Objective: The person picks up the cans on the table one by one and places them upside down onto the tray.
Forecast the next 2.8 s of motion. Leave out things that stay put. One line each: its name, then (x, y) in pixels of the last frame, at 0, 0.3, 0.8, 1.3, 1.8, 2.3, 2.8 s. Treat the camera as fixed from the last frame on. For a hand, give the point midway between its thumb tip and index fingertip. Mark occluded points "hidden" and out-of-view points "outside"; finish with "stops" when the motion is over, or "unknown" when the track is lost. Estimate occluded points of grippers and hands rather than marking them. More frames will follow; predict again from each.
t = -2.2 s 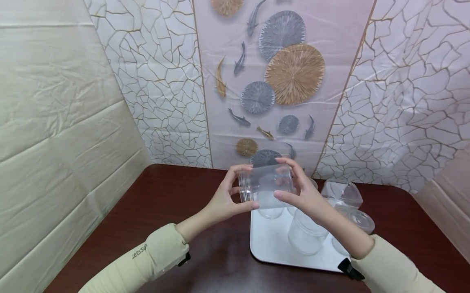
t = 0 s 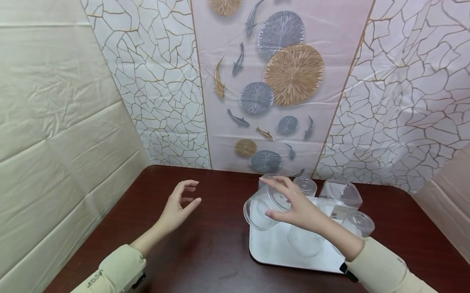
clear cylindrical plastic can: (266, 208) (266, 212) (266, 218) (267, 224) (269, 228) stops
right hand: (267, 195) (265, 201) (263, 211) (264, 216) (266, 221) stops

